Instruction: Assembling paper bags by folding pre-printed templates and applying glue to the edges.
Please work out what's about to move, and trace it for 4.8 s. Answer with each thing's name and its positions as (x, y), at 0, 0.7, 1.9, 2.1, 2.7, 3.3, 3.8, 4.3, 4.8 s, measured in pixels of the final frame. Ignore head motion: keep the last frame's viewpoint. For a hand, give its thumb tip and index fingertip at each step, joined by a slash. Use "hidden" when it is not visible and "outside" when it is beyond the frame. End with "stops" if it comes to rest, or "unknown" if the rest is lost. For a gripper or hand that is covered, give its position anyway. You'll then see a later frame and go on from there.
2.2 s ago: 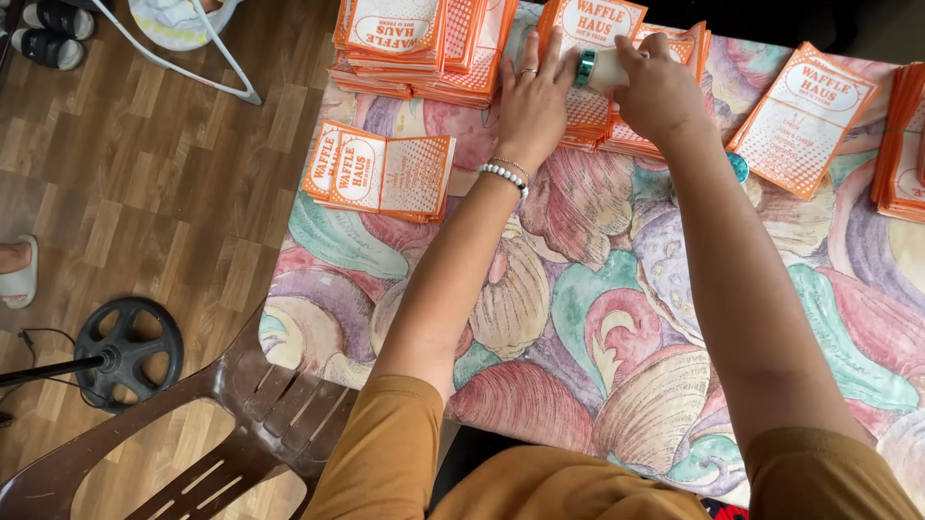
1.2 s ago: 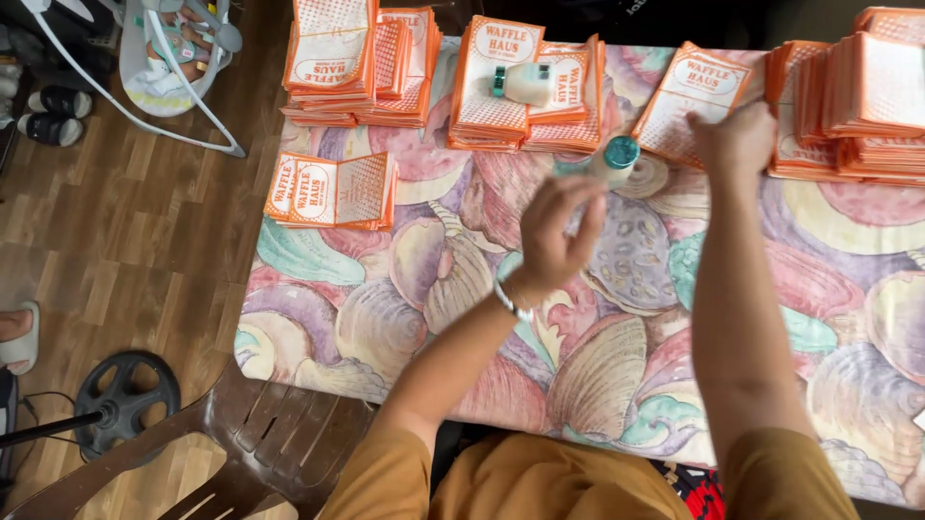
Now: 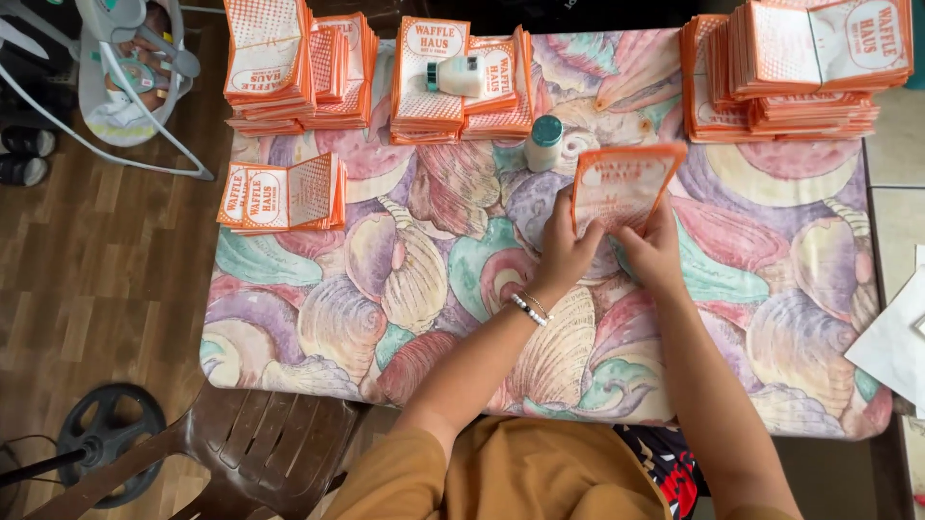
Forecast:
stack of orange Waffle Haus bag templates: (624, 188) (626, 206) (573, 281) (578, 310) (564, 303) (564, 296) (577, 270) (572, 259) (560, 249)
small white bottle with glittery teal cap: (543, 143) (543, 143) (543, 143) (543, 143) (543, 143) (543, 143) (543, 143) (543, 143) (574, 135)
thin rubber band: hidden (623, 213) (645, 201) (641, 133) (641, 133) (641, 133) (641, 133) (641, 133) hidden
left hand: (601, 220)/(591, 190) (602, 214)/(590, 186) (521, 277)/(549, 274) (538, 318)/(559, 303) (520, 304)/(544, 297) (493, 276)/(501, 306) (538, 245)/(508, 220) (535, 305)/(558, 214) (550, 301)/(554, 214)
right hand: (615, 227)/(631, 184) (628, 223)/(651, 203) (652, 182)/(647, 196) (659, 175)/(650, 189) (625, 336)/(616, 228) (609, 299)/(604, 283) (616, 278)/(619, 258) (606, 252)/(639, 222) (555, 152)/(585, 114)

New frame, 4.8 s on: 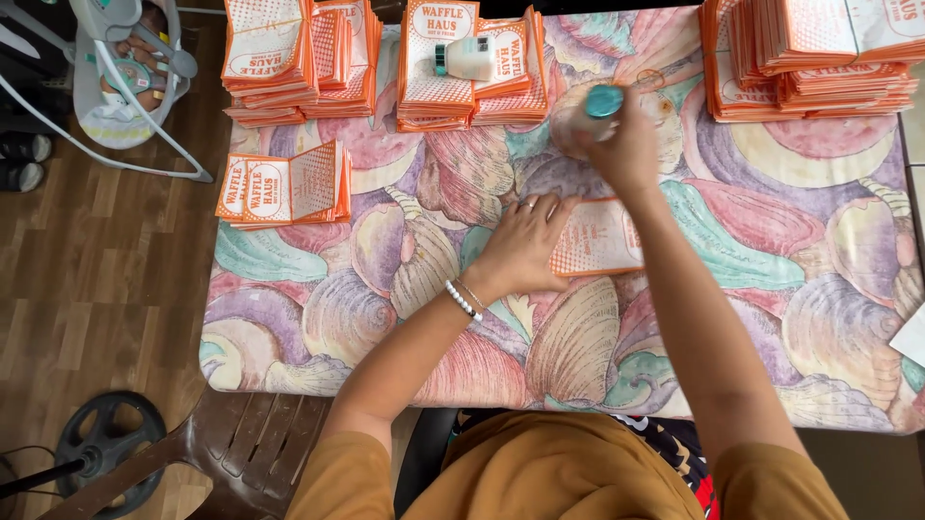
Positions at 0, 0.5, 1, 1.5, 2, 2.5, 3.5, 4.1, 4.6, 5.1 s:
stack of orange Waffle Haus bag templates: (581, 237) (611, 222) (605, 225) (605, 223) (604, 222) (604, 222) (604, 223) (602, 216) (618, 195) (596, 181)
small white bottle with glittery teal cap: (593, 116) (707, 114) stops
Waffle Haus bag template with white inside: hidden hidden hidden hidden hidden hidden hidden (667, 333) (625, 312) (625, 312)
left hand: (572, 292)/(575, 199) (568, 252)/(604, 170) (565, 200)/(573, 174) (564, 197)/(571, 195) (562, 200)/(568, 196) (563, 198)/(569, 195) (566, 197)/(571, 195) (552, 184)/(556, 178) (552, 189)/(561, 176) (546, 155)/(561, 136)
right hand: (572, 135)/(604, 92) (606, 200)/(629, 165) (612, 207)/(603, 201) (614, 209)/(608, 207) (612, 211)/(610, 212) (610, 210)/(611, 214) (611, 209)/(612, 213) (716, 310)/(715, 312) (621, 215)/(671, 151) (643, 171)/(669, 141)

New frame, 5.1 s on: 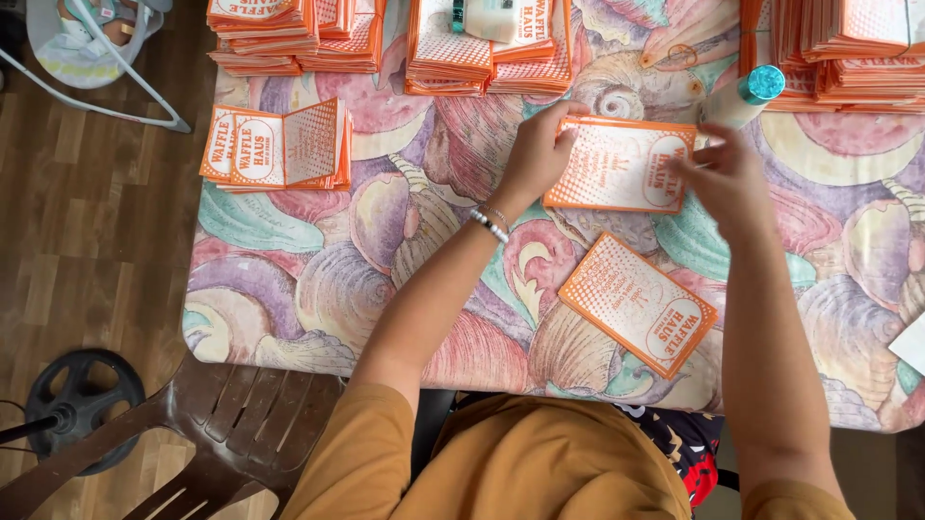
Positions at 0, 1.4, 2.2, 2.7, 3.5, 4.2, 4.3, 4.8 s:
Waffle Haus bag template with white inside: (637, 303) (633, 324) (614, 323) (607, 303) (621, 307) (677, 322) stops
orange Waffle Haus bag template: hidden hidden (536, 288) (467, 299) (467, 286) (470, 299) stops
left hand: (568, 133)/(586, 113) (612, 350)/(639, 277) (564, 329)/(543, 293) (497, 327)/(491, 278) (532, 344)/(548, 301) (521, 376)/(519, 314) (504, 378)/(487, 296) (524, 389)/(552, 324)
right hand: (670, 158)/(699, 127) (731, 404)/(732, 404) (608, 319)/(617, 313) (626, 305)/(636, 316) (640, 312)/(650, 322) (687, 318)/(688, 316) (692, 316)/(693, 312) (695, 315)/(701, 326)

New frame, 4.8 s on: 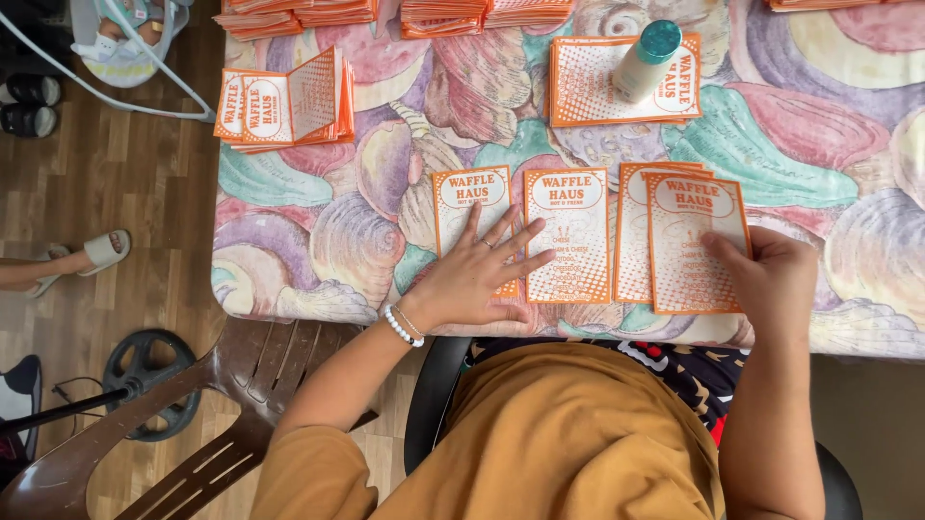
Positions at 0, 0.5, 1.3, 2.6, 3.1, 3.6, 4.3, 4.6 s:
Waffle Haus bag template with white inside: (698, 244) (681, 243) (775, 232) (857, 245) (829, 243) (845, 239) stops
orange Waffle Haus bag template: (476, 233) (466, 219) (457, 210) stops
orange Waffle Haus bag template: (565, 235) (552, 227) (541, 211) (533, 215) stops
orange Waffle Haus bag template: (632, 234) (614, 232) (627, 228) (618, 212) stops
orange Waffle Haus bag template: hidden hidden (701, 229) (719, 192) (704, 196) stops
left hand: (531, 322)/(555, 253) (512, 294)/(539, 245) (592, 286)/(625, 250) (781, 271)/(846, 260) (736, 293)/(755, 273) (743, 284)/(777, 265) stops
right hand: (712, 239)/(719, 251) (700, 240)/(735, 273) (798, 232)/(828, 275) (774, 341)/(786, 306) (861, 301)/(861, 283) outside unknown

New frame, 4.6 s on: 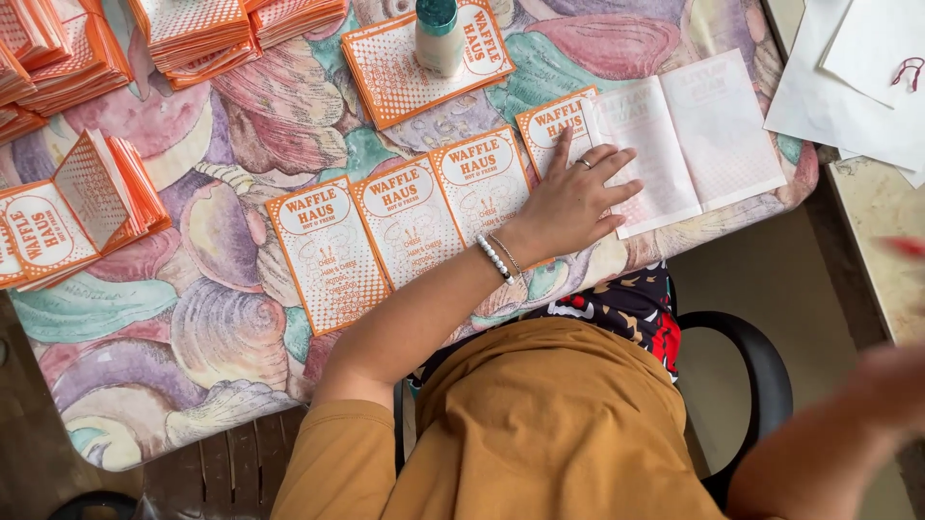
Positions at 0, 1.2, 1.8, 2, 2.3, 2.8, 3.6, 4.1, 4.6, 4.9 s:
white glue bottle with red nozzle: (911, 251) (695, 229) (701, 228) (740, 216) (721, 222) (748, 216) (727, 222) (793, 208) (880, 229) (878, 223)
Waffle Haus bag template with white inside: (682, 144) (677, 142) (675, 141) (676, 142) (677, 142) (675, 140) (674, 141) (678, 145) (686, 144) (744, 143)
left hand: (621, 223)/(639, 189) (614, 228)/(637, 188) (615, 228)/(634, 187) (614, 228)/(635, 187) (614, 228)/(634, 188) (614, 228)/(634, 187) (613, 227)/(633, 188) (613, 229)/(633, 191) (612, 227)/(635, 191) (635, 169)/(651, 136)
right hand: outside/(870, 305) (667, 226)/(701, 228) (673, 222)/(693, 245) (715, 210)/(737, 215) (698, 215)/(732, 218) (724, 212)/(767, 224) (708, 214)/(737, 220) (755, 199)/(766, 209) (822, 217)/(838, 226) (825, 220)/(836, 215)

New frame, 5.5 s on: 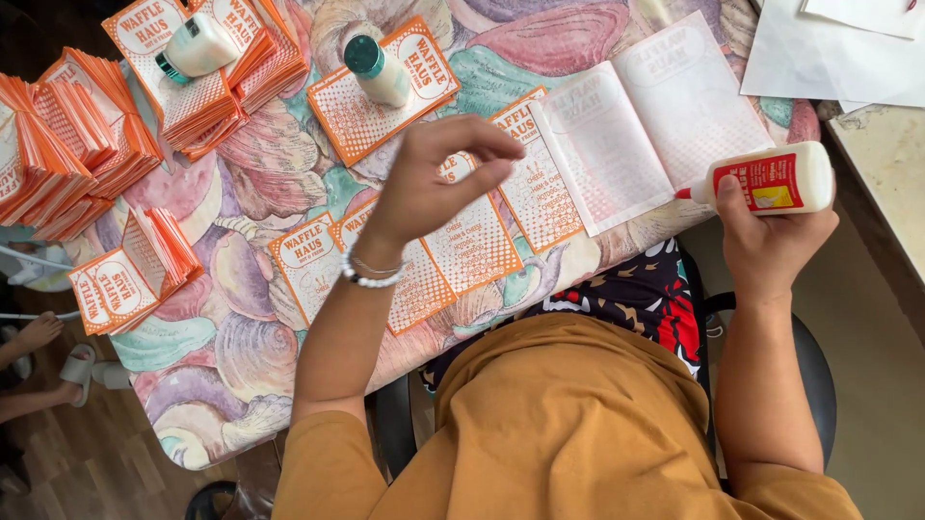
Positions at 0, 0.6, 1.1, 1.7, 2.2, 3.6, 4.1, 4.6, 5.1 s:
white glue bottle with red nozzle: (766, 182) (898, 192) (884, 199) (650, 232) (662, 229) (637, 235) (656, 232) (678, 225) (691, 229)
Waffle Haus bag template with white inside: (647, 124) (622, 131) (615, 134) (603, 140) stops
left hand: (512, 166)/(520, 153) (592, 193)/(619, 171) (626, 193)/(639, 150) (577, 229)/(579, 201) (573, 232)/(581, 201) (576, 237)/(582, 202) (580, 238)/(583, 203) (579, 236)/(583, 202) (574, 234)/(582, 204)
right hand: (731, 174)/(747, 199) (876, 174)/(895, 176) (853, 184)/(874, 189) (607, 234)/(652, 212) (618, 221)/(655, 217) (597, 224)/(618, 226) (615, 219)/(642, 218) (639, 209)/(660, 219) (652, 209)/(680, 211)

